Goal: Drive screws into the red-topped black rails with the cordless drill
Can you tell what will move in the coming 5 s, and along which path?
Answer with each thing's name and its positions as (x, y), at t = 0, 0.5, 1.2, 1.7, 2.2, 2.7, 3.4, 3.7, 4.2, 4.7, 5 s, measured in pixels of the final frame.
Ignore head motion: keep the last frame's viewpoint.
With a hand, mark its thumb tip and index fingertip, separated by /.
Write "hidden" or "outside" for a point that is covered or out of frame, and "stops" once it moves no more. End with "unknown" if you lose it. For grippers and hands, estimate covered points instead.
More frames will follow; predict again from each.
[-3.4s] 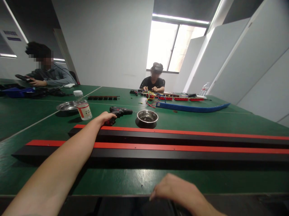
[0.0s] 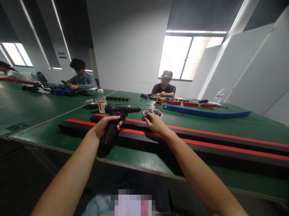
right hand: (145, 119)/(146, 121) (145, 123)/(144, 124) (145, 122)/(144, 123) (145, 121)/(145, 123) (145, 120)/(147, 124) (153, 111)/(152, 115) (153, 107)/(154, 114) (153, 108)/(155, 113) (154, 107)/(156, 114) (154, 106)/(155, 113) (156, 106)/(156, 112)

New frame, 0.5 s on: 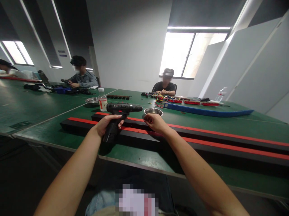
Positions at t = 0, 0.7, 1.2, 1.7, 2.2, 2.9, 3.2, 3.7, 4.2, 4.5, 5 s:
right hand: (146, 122)/(145, 123) (145, 121)/(145, 122) (146, 120)/(146, 122) (145, 119)/(148, 123) (154, 110)/(153, 114) (154, 106)/(155, 113) (154, 107)/(155, 112) (155, 106)/(156, 113) (155, 105)/(156, 112) (157, 105)/(157, 111) (155, 107)/(156, 112)

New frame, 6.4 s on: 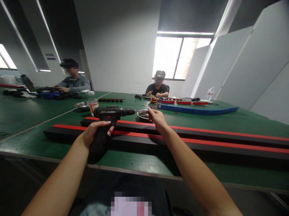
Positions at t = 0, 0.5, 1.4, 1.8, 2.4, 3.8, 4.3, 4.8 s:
black cordless drill: (106, 119) (106, 119) (105, 110) (105, 104) (127, 99) (101, 105) (109, 117) (109, 116)
red-topped black rail: (150, 142) (150, 142) (150, 142) (150, 142) (150, 142) (165, 145) (186, 148) (196, 148)
small dark screw: (147, 110) (147, 111) (137, 125) (130, 134) (131, 134) hidden hidden hidden
right hand: (147, 107)/(147, 114) (147, 107)/(147, 116) (142, 118)/(142, 121) (141, 118)/(141, 121) (141, 119)/(141, 122) (153, 137)/(152, 137) (172, 130)/(174, 133) (148, 111)/(150, 113)

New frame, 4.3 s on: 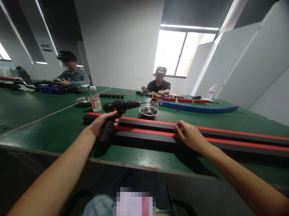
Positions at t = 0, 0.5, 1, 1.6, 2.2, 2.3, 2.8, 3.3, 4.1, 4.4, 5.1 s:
red-topped black rail: (190, 145) (201, 144) stops
small dark screw: hidden hidden hidden (147, 108) (155, 113) stops
left hand: (117, 113)/(118, 116) (117, 114)/(117, 116) (116, 114)/(117, 116) (116, 115)/(117, 118) (116, 116)/(118, 118) (116, 117)/(118, 119) (117, 117)/(118, 119) (117, 118)/(118, 122) (119, 118)/(118, 123) stops
right hand: (175, 127)/(177, 130) (150, 108)/(152, 110) (146, 117)/(145, 115) (144, 109)/(146, 110) (154, 113)/(154, 112) (154, 114)/(155, 113) (158, 110)/(156, 115) (158, 109)/(157, 116) (157, 110)/(157, 119) stops

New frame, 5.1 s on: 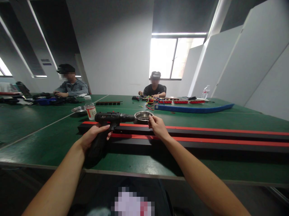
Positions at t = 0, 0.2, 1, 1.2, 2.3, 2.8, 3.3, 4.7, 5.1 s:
black cordless drill: (106, 124) (106, 125) (105, 125) (104, 124) (97, 111) (107, 105) hidden (116, 105) (111, 119)
red-topped black rail: (192, 146) (192, 146) (192, 146) (192, 146) (192, 146) (192, 146) (192, 146) (192, 146) (212, 149)
small dark screw: (149, 118) (149, 118) (148, 118) (148, 118) (131, 137) (130, 137) hidden hidden hidden
left hand: (111, 126)/(110, 132) (111, 127)/(111, 133) (111, 128)/(110, 133) (110, 128)/(110, 132) (94, 119)/(101, 113) (106, 111)/(106, 106) unknown
right hand: (149, 114)/(150, 124) (148, 115)/(150, 124) (149, 114)/(150, 123) (149, 115)/(150, 123) (141, 126)/(142, 130) (141, 128)/(142, 130) (141, 129)/(142, 131) (147, 138)/(147, 137) (168, 135)/(168, 137)

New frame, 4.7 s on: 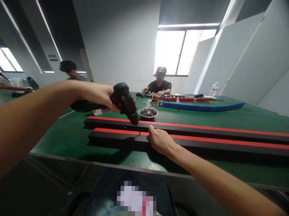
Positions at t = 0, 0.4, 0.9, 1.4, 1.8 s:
black cordless drill: (120, 101) (115, 114) (115, 117) stops
red-topped black rail: (199, 145) (220, 149) stops
left hand: (118, 93)/(118, 92) (123, 117)/(122, 120) (122, 120)/(122, 123) stops
right hand: (151, 134)/(150, 133) (172, 132)/(173, 134) (150, 110)/(152, 111) (146, 118)/(146, 117) (146, 112)/(149, 114)

